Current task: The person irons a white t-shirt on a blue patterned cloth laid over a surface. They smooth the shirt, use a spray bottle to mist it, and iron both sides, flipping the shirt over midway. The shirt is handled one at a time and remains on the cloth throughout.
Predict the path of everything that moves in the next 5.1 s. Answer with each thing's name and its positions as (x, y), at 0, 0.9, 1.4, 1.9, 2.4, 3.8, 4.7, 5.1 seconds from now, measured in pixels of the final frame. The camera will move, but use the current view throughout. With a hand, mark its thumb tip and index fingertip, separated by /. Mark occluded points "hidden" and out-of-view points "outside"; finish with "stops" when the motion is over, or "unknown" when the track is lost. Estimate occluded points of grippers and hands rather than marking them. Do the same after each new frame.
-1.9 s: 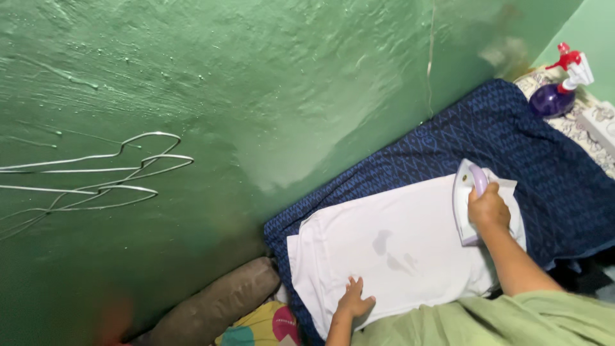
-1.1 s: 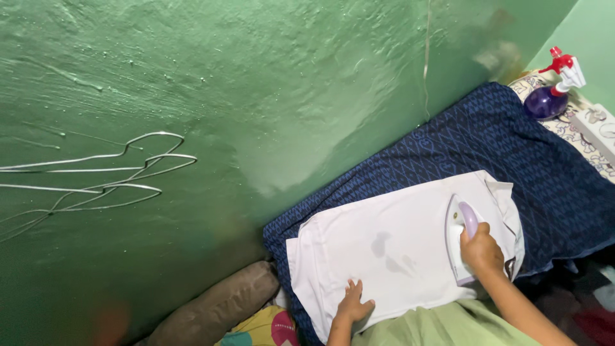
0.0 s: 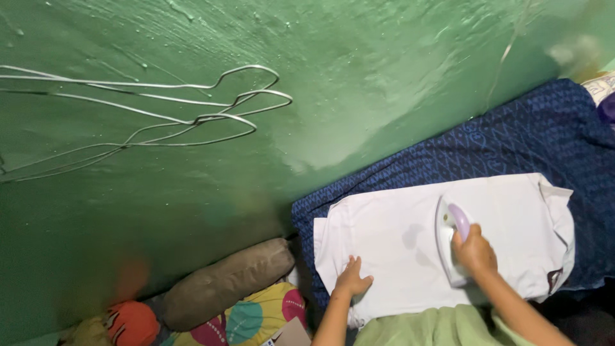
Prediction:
white and lilac clothes iron: (453, 240) (427, 228) (412, 219) (408, 216) (401, 224) (390, 246) (395, 265) (402, 254)
left hand: (374, 277)/(358, 253) (360, 286)/(349, 278) (354, 291)/(351, 293) (355, 285)/(351, 284) (342, 271)/(337, 274) (343, 266)/(340, 269) stops
right hand: (456, 232)/(471, 233) (430, 218)/(444, 217) (412, 214)/(424, 210) (406, 212)/(418, 207) (399, 221)/(410, 215) (388, 245)/(395, 234) (396, 265)/(398, 254) (402, 253)/(409, 243)

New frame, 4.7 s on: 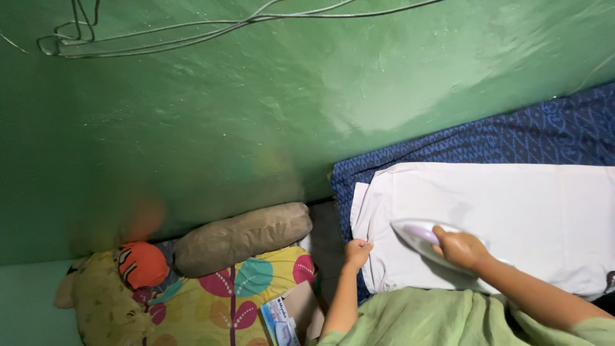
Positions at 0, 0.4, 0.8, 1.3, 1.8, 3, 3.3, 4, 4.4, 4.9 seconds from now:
white and lilac clothes iron: (434, 245) (442, 236) (466, 210) (466, 211) (467, 231) (475, 237) (477, 234) (512, 256) (441, 254) (446, 264)
left hand: (375, 240)/(370, 243) (374, 241)/(369, 244) (374, 242)/(367, 244) (405, 274)/(396, 239) (410, 277)/(400, 241) (408, 271)/(398, 239) (407, 268)/(396, 246) (380, 278)/(375, 276) stops
right hand: (435, 246)/(439, 235) (443, 235)/(450, 226) (462, 208)/(475, 202) (463, 211)/(478, 205) (465, 232)/(477, 223) (475, 239)/(489, 232) (480, 234)/(492, 228) (519, 263)/(518, 249) (444, 265)/(441, 251) (446, 275)/(443, 261)

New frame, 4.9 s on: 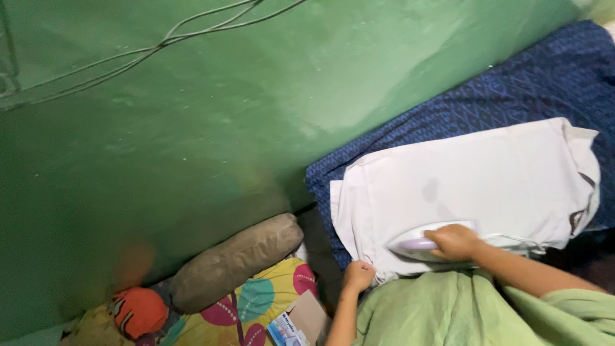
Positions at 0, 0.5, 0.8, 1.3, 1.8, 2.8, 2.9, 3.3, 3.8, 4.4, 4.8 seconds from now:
white and lilac clothes iron: (433, 241) (498, 234) (444, 243) (447, 234) (460, 230) (451, 225) (448, 225) (450, 220) (451, 200) (450, 206) (456, 194)
left hand: (375, 267)/(372, 269) (376, 268)/(371, 271) (375, 268)/(370, 271) (397, 259)/(389, 252) (411, 277)/(402, 246) (414, 274)/(404, 251) (415, 274)/(404, 250) (419, 262)/(403, 248) (417, 261)/(402, 234) (413, 258)/(399, 232) (409, 256)/(393, 232)
right hand: (435, 252)/(431, 239) (506, 246)/(492, 228) (447, 255)/(439, 241) (447, 243)/(444, 231) (460, 238)/(460, 226) (449, 233)/(449, 223) (447, 230)/(447, 221) (449, 226)/(449, 212) (450, 203)/(458, 197) (451, 208)/(460, 201) (459, 194)/(466, 186)

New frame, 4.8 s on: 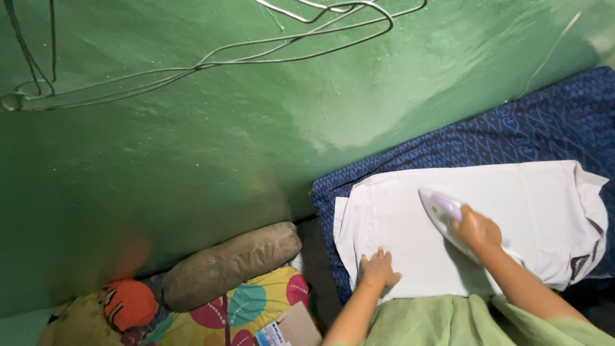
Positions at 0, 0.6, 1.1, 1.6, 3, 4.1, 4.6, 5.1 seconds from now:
white and lilac clothes iron: (453, 222) (433, 219) (419, 224) (410, 222) (429, 235) (461, 249) (451, 248) (448, 246)
right hand: (456, 223)/(463, 215) (425, 213)/(443, 215) (412, 212)/(428, 214) (404, 210)/(419, 211) (424, 228)/(439, 226) (458, 245)/(475, 243) (450, 244)/(465, 241) (443, 241)/(457, 237)

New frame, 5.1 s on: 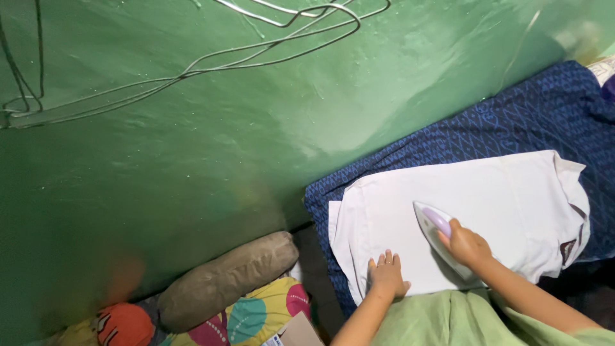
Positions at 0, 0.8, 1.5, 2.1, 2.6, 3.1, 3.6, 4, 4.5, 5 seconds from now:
white and lilac clothes iron: (444, 237) (444, 220) (431, 214) (410, 224) (389, 221) (414, 219) (459, 206) (491, 225) (513, 198) (531, 185)
left hand: (407, 286)/(393, 252) (404, 288)/(388, 257) (402, 286)/(384, 258) (390, 288)/(370, 260) (387, 288)/(369, 262) (383, 288)/(364, 263) (397, 276)/(371, 250) (433, 275)/(418, 243) (437, 266)/(410, 245) (397, 286)/(392, 289)
right hand: (439, 233)/(452, 228) (443, 217)/(456, 213) (428, 209)/(441, 206) (403, 217)/(418, 216) (380, 216)/(393, 214) (408, 217)/(419, 213) (459, 199)/(475, 199) (490, 219)/(507, 218) (510, 193)/(526, 189) (524, 178)/(538, 174)

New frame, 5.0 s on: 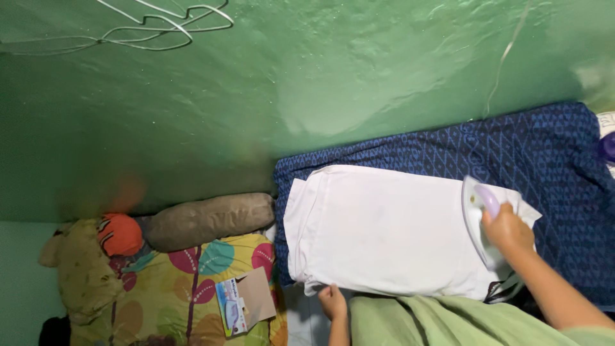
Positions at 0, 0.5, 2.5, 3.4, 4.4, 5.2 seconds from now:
white and lilac clothes iron: (486, 222) (536, 169) hidden (541, 146) stops
white t-shirt: (399, 234) (405, 234) (372, 263) (362, 255) outside outside
left hand: (334, 279)/(330, 281) (357, 277)/(358, 275) (347, 258)/(346, 250) (338, 238)/(343, 225) (171, 325)/(185, 307) (174, 345)/(193, 333)
right hand: (483, 213)/(502, 214) (534, 184)/(545, 179) unknown

